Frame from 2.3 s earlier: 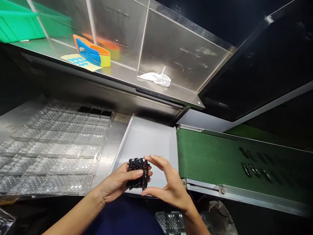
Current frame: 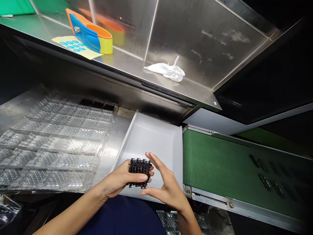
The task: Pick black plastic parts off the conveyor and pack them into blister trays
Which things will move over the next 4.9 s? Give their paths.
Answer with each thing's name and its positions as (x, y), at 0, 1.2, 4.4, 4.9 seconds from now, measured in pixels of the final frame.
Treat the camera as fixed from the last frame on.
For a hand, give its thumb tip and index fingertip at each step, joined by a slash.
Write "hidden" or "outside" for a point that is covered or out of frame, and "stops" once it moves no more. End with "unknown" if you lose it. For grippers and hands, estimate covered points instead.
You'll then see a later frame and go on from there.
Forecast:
stack of black plastic parts: (140, 173) (129, 171) hidden hidden
stack of black plastic parts: hidden hidden (266, 174) (255, 173)
left hand: (149, 178)/(151, 168) (136, 178)/(142, 171) unknown
right hand: (141, 197)/(150, 154) (133, 170)/(136, 161) (224, 160)/(228, 156) (239, 171)/(239, 172)

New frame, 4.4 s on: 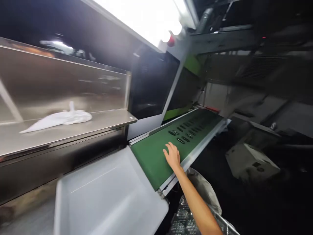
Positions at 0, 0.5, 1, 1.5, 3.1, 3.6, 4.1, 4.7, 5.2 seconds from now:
stack of black plastic parts: (180, 140) (177, 145) (150, 181) outside (150, 197) outside outside outside (158, 212)
black plastic part: (172, 133) (172, 133) (172, 135) (147, 159) hidden hidden hidden hidden hidden
black plastic part: hidden hidden hidden (173, 143) (173, 136) hidden hidden hidden hidden
right hand: (164, 150)/(164, 145) (174, 149)/(174, 149) (174, 135)/(174, 134) (150, 162)/(151, 163) (172, 136)/(173, 135) unknown

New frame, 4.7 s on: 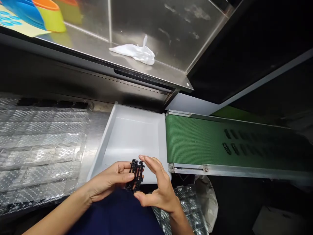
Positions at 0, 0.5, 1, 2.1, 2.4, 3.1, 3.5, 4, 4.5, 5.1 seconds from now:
stack of black plastic parts: (135, 175) (162, 174) (157, 163) (130, 169) (148, 167) (178, 162) (165, 155) (139, 166) (138, 162) (157, 155)
black plastic part: (227, 149) (227, 149) (217, 139) hidden hidden hidden hidden hidden hidden hidden
black plastic part: (235, 149) (235, 149) (235, 149) (235, 149) (235, 149) (235, 149) (218, 139) (146, 162) hidden hidden
left hand: (137, 175)/(143, 170) (169, 175)/(170, 173) (163, 163)/(163, 161) (133, 168)/(139, 164) (153, 166)/(156, 165) (186, 163)/(184, 163) (172, 153)/(173, 153) (146, 167)/(148, 164) (144, 160)/(148, 157) (162, 150)/(163, 151)
right hand: (134, 195)/(145, 158) (166, 174)/(171, 149) (214, 142)/(212, 140) (130, 186)/(133, 153) (148, 187)/(154, 152) (222, 142)/(221, 140) (220, 142)/(216, 142) (148, 165)/(144, 152) (142, 179)/(149, 144) (229, 122)/(227, 122)

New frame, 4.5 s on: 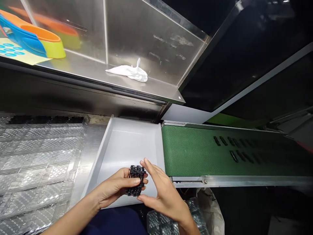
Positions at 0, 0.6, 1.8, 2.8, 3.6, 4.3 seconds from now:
stack of black plastic parts: (135, 180) (155, 170) (109, 195) (155, 181) (133, 191) (116, 191)
black plastic part: (217, 140) (220, 139) (129, 183) hidden hidden hidden
black plastic part: (234, 156) (234, 156) (234, 156) (232, 154) (149, 175) (131, 184)
left hand: (142, 178)/(145, 174) (160, 165)/(162, 165) (114, 194)/(125, 179) (163, 178)/(161, 172) (143, 195)/(147, 187) (122, 190)/(130, 177)
right hand: (141, 199)/(146, 161) (223, 131)/(222, 131) (111, 225)/(121, 178) (231, 152)/(234, 151) (147, 185)/(143, 179) (121, 215)/(121, 170)

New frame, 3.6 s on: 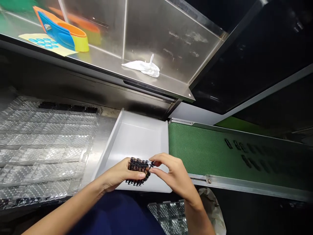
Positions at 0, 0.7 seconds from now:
stack of black plastic parts: (138, 172) (123, 169)
black plastic part: (153, 163) (135, 169)
left hand: (147, 176)/(151, 170) (129, 168)/(135, 160)
right hand: (151, 168)/(148, 163) (127, 190)/(129, 152)

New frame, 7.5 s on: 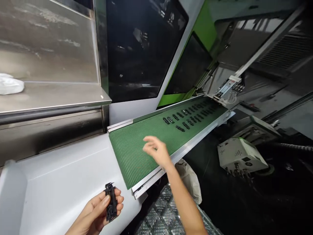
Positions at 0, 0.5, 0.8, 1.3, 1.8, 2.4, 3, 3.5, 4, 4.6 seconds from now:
stack of black plastic parts: (111, 201) (90, 211) (73, 218) outside outside (98, 214) (92, 227) outside outside outside
black plastic part: (166, 121) (158, 122) (95, 214) outside hidden hidden hidden hidden hidden hidden
black plastic part: (180, 129) (180, 129) (180, 129) (180, 129) (180, 129) (179, 127) (109, 218) outside outside outside
right hand: (144, 152)/(144, 141) (155, 123)/(156, 122) (98, 211)/(88, 207) outside outside (178, 130)/(180, 128) (103, 230)/(99, 217) outside outside outside

